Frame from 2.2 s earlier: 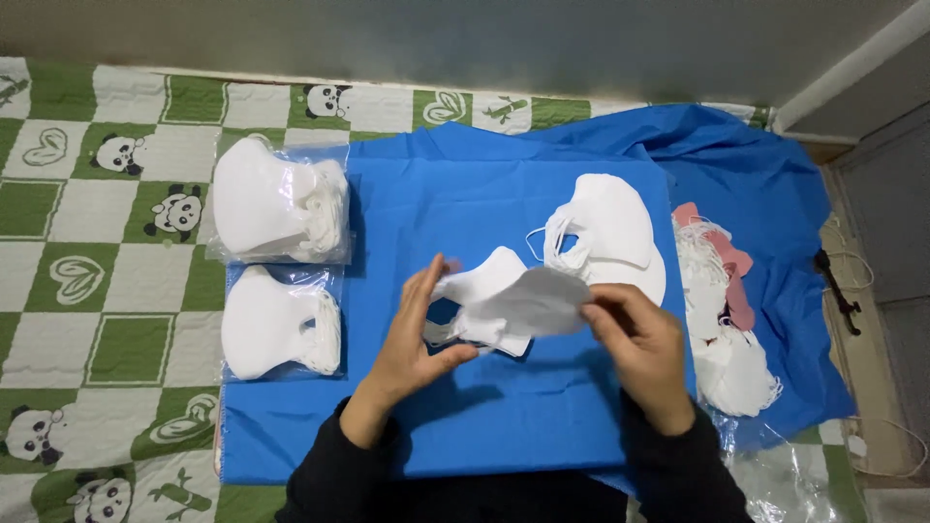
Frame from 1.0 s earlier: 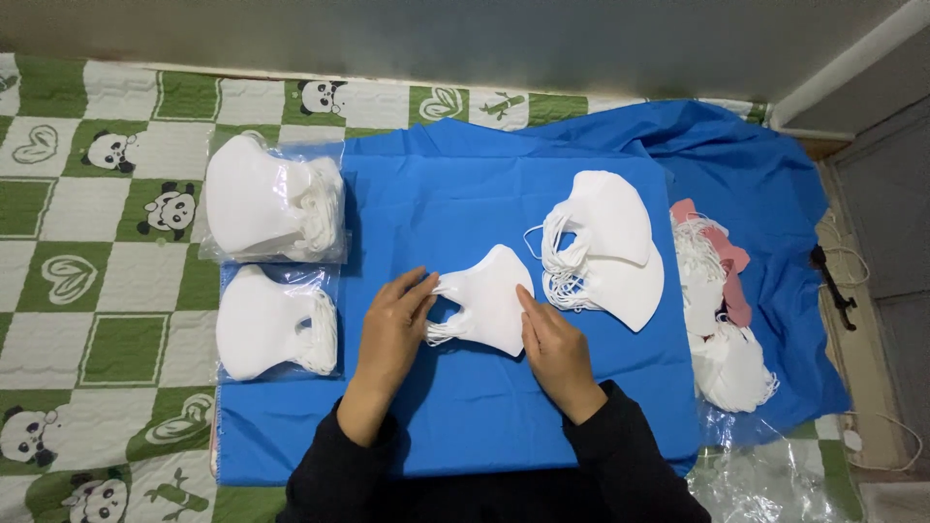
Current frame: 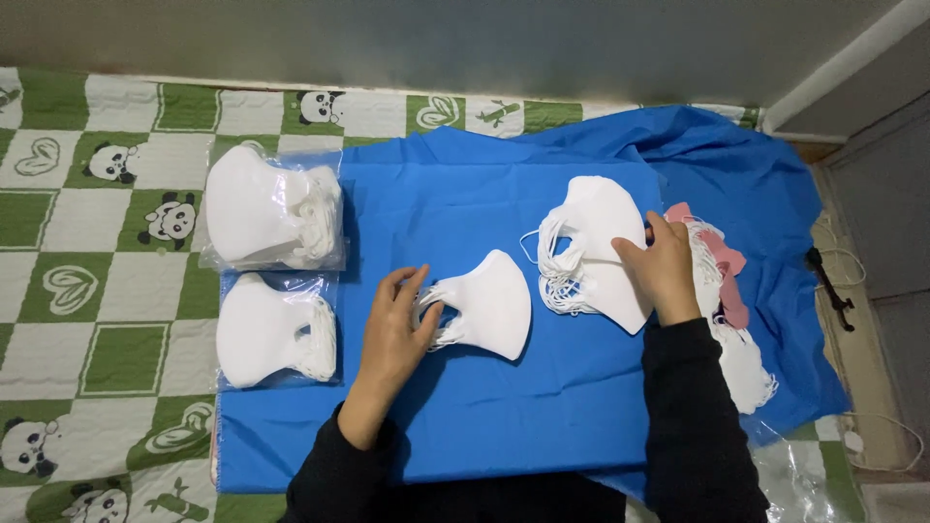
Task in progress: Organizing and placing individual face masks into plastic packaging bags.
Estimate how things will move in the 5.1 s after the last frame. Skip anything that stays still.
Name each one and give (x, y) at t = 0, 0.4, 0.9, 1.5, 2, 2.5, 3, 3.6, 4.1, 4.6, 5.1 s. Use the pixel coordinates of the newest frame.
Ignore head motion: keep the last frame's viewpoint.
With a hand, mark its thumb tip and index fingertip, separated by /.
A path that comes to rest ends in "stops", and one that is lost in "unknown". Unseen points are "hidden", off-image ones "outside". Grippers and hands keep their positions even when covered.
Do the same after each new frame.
white face mask: (600, 221) (601, 220) (599, 229) (571, 300) (504, 301) (486, 304) (489, 304) hidden hidden hidden hidden
stack of white face masks: (487, 308) (487, 308) (487, 308) (487, 308) (487, 308) (487, 308) (485, 308) (487, 306) (506, 335) (508, 354) (506, 352)
left hand: (440, 307)/(426, 267) (441, 306)/(428, 267) (444, 307)/(430, 266) (498, 374)/(470, 278) (434, 306)/(433, 291) (413, 316)/(428, 291) (450, 305)/(441, 276) (490, 301)/(453, 270) (478, 350)/(492, 320) (495, 361)/(501, 324) (516, 379)/(489, 315)
right hand: (612, 242)/(652, 216) (618, 240)/(646, 212) (640, 236)/(638, 234) (613, 298)/(609, 293) (542, 318)/(549, 287) (522, 316)/(531, 276) (504, 317)/(529, 272) (503, 316)/(526, 273) (514, 348)/(547, 279) (522, 368)/(536, 312) (518, 378)/(540, 312)

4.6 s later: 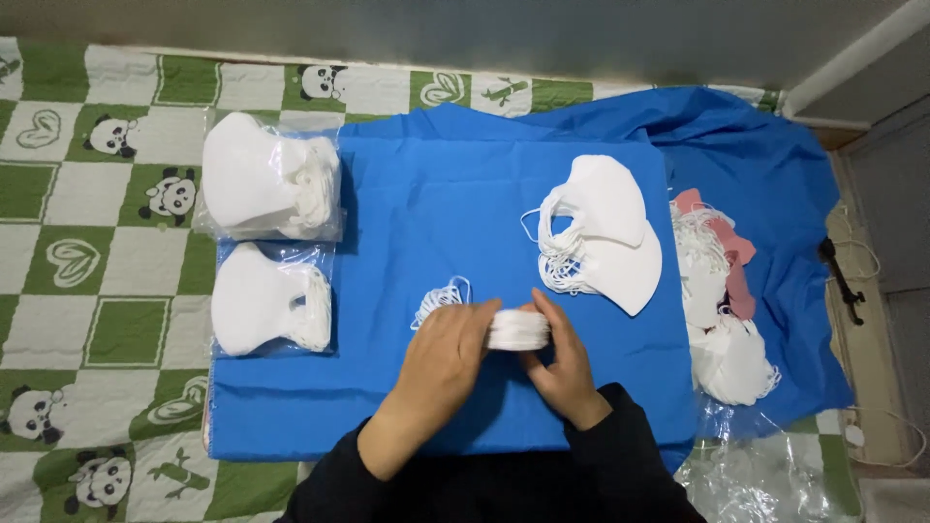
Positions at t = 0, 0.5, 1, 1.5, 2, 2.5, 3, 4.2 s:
stack of white face masks: (503, 328) (501, 326) (507, 329) (507, 329) (508, 337) (493, 342) (482, 319) (487, 318)
left hand: (490, 335)/(498, 299) (512, 355)/(486, 289) (502, 353)/(494, 289) (500, 342)/(506, 309) (503, 349)/(507, 320) (462, 369)/(467, 310) (432, 323)/(426, 292) (429, 327)/(413, 280)
right hand: (519, 346)/(535, 290) (514, 355)/(538, 289) (511, 369)/(560, 290) (501, 364)/(550, 292) (499, 367)/(536, 292) (521, 343)/(523, 308) (506, 313)/(530, 275) (689, 457)/(688, 454)

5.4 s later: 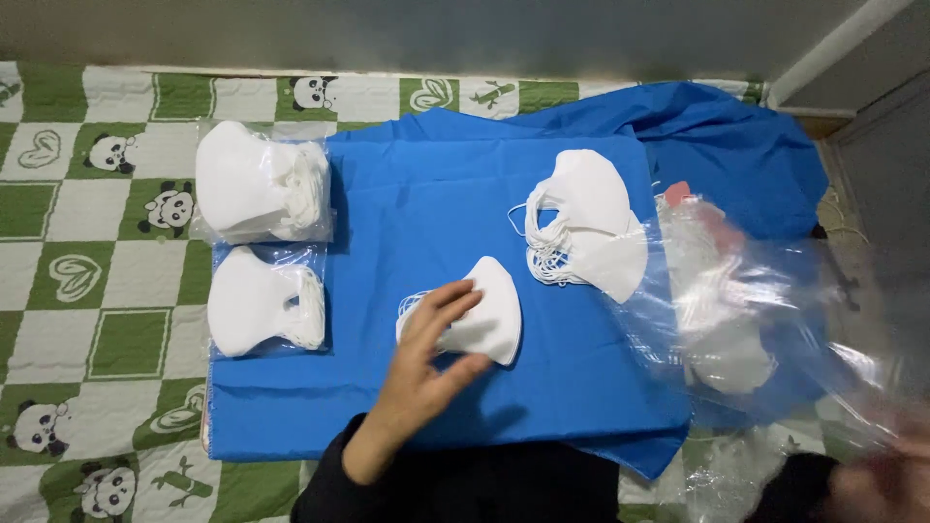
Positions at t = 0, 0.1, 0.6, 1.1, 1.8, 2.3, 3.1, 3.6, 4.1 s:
clear plastic bag: (697, 308) (659, 327) (630, 349) (561, 313) (541, 292) (471, 255) (459, 240) (417, 182) (414, 194)
clear plastic bag: (792, 341) (768, 334) (776, 369) (671, 352) (672, 360) (721, 348) (720, 372) stops
left hand: (488, 359)/(483, 292) (517, 359)/(494, 270) (568, 347)/(546, 285) (492, 309)/(505, 289) (457, 289)/(470, 277) (375, 258)/(381, 234) (380, 255)/(383, 242) (347, 217)/(291, 185) (427, 257)/(429, 223)
right hand: (842, 428)/(865, 428) (825, 416)/(844, 423) (878, 479)/(869, 443) (733, 415)/(726, 401) (609, 390)/(623, 343) (685, 397)/(705, 373) (548, 289)/(546, 285) (491, 231)/(476, 223) (505, 254)/(489, 226)

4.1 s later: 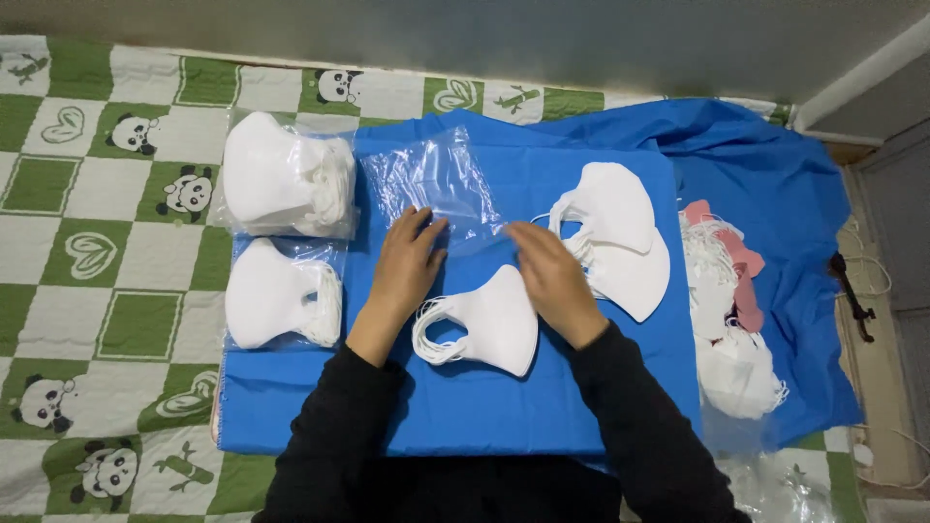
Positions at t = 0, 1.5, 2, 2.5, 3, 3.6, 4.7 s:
stack of white face masks: (487, 321) (482, 339) (462, 310) (469, 328) (470, 325) (477, 320) (478, 306)
clear plastic bag: (433, 192) (441, 213) (447, 223) (464, 232) (464, 232) (469, 226) (472, 222)
left hand: (441, 256)/(446, 221) (442, 245)/(451, 240) (448, 275)/(457, 264) (452, 269)/(455, 264) (450, 270)/(454, 265) (436, 288)/(461, 270) (439, 279)/(432, 276)
right hand: (524, 258)/(509, 229) (499, 337)/(517, 308) (473, 304)/(480, 270) (477, 318)/(478, 278) (480, 318)/(488, 286) (478, 356)/(486, 289) (486, 351)/(471, 303)

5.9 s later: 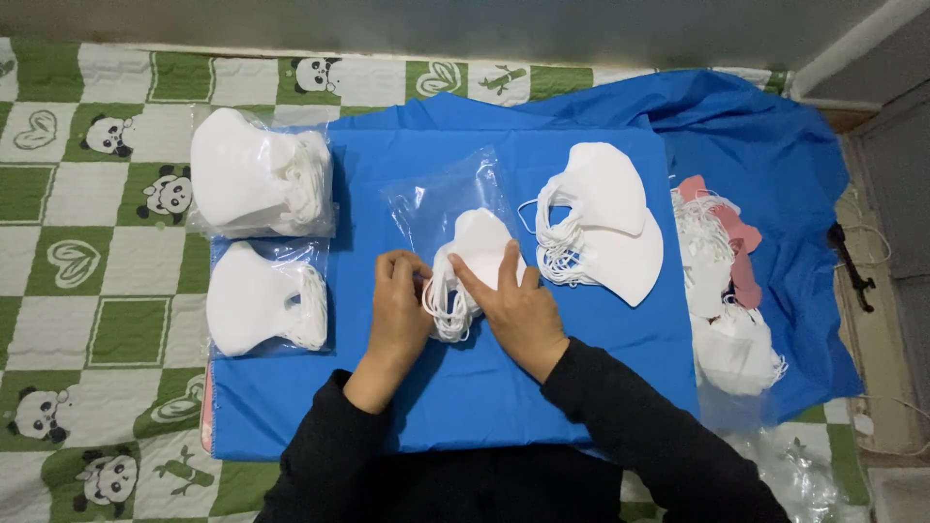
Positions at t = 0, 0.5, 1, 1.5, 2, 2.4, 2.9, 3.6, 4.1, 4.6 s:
stack of white face masks: (475, 264) (471, 246) (472, 234) (473, 238) (478, 237) (479, 222) (479, 213) (483, 216) stops
clear plastic bag: (452, 216) (449, 214) (457, 209) (464, 219) (468, 221) (469, 220) (470, 220) (477, 223) stops
left hand: (427, 283)/(427, 277) (425, 281)/(419, 276) (463, 302)/(456, 264) (466, 289)/(457, 264) (469, 277)/(454, 271) (472, 251)/(457, 257) (451, 276)/(446, 245) (455, 271)/(435, 259) (447, 270)/(437, 250) (460, 263)/(448, 251)
right hand: (504, 279)/(448, 251) (480, 262)/(441, 233) (488, 256)/(461, 219) (484, 280)/(486, 241) (480, 313)/(467, 291) (479, 318)/(466, 299) (479, 322)/(458, 295) (480, 322)/(454, 296) (479, 325)/(459, 301) (480, 328)/(457, 305)

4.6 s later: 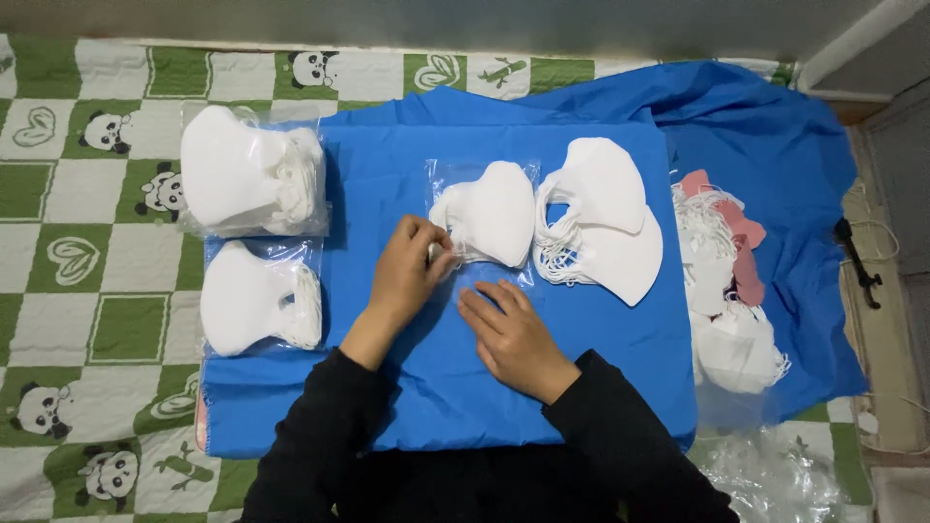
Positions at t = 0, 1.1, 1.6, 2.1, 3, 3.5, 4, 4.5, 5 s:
stack of white face masks: (487, 216) (482, 209) (472, 217) (470, 224) (472, 223) (481, 218) (473, 234) stops
clear plastic bag: (481, 224) (472, 221) (464, 222) (462, 229) (463, 230) (476, 225) (466, 241) stops
left hand: (458, 260)/(445, 248) (517, 239)/(491, 236) (458, 272)/(468, 255) (451, 289)/(445, 265) (442, 292)/(445, 258) (441, 261)/(439, 267) (434, 304)/(441, 295) (431, 280)/(428, 279) (441, 269)/(415, 260)
right hand: (477, 327)/(454, 303) (475, 329)/(458, 308) (479, 330)/(453, 313) (480, 327)/(460, 315) (544, 306)/(508, 285) (517, 296)/(511, 288) (520, 304)/(512, 297) (521, 267)/(515, 265) (522, 258)/(527, 230)

